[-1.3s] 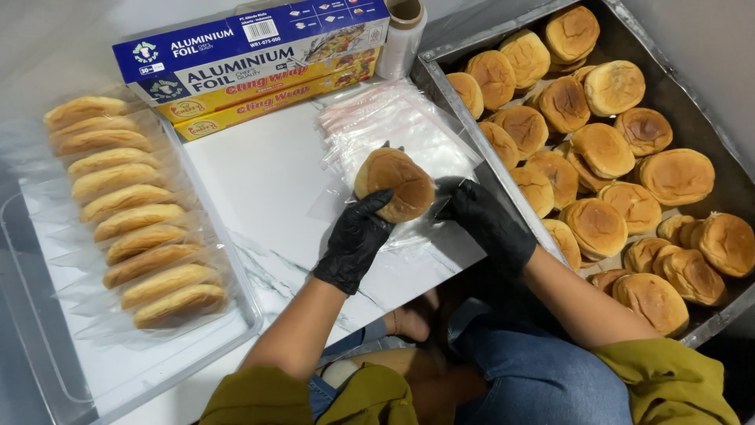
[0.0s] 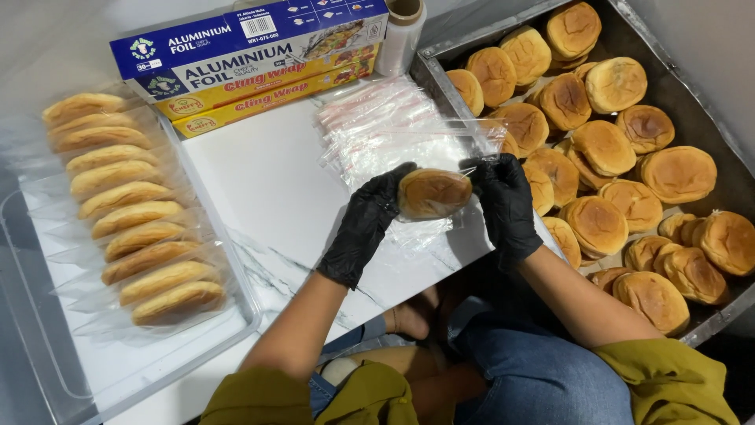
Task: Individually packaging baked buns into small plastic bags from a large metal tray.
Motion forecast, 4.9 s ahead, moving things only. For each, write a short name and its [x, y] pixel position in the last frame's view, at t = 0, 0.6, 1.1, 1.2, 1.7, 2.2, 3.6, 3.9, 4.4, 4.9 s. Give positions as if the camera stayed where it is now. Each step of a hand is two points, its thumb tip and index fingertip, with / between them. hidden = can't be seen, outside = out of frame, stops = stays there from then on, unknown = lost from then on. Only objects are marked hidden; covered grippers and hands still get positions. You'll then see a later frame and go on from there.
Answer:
round golden-brown bun: [434, 194] [434, 189] [436, 199] [436, 197] [429, 199] [445, 188] [402, 173] [401, 174] [417, 186] [426, 187]
small clear plastic bag: [451, 165] [449, 165] [442, 175] [442, 175] [438, 175] [451, 165] [408, 149] [407, 152] [422, 177] [427, 172]
left hand: [403, 185]/[404, 165] [402, 190]/[399, 164] [422, 201]/[412, 170] [419, 201]/[410, 169] [416, 194]/[408, 166] [420, 220]/[410, 162] [393, 175]/[382, 154] [391, 175]/[382, 154] [417, 196]/[405, 165] [407, 176]/[404, 166]
right hand: [479, 159]/[481, 166] [481, 159]/[486, 161] [475, 155]/[485, 158] [479, 153]/[487, 155] [438, 197]/[449, 172] [455, 179]/[467, 158] [443, 186]/[451, 168] [450, 180]/[455, 168] [462, 177]/[462, 170] [472, 165]/[468, 165]

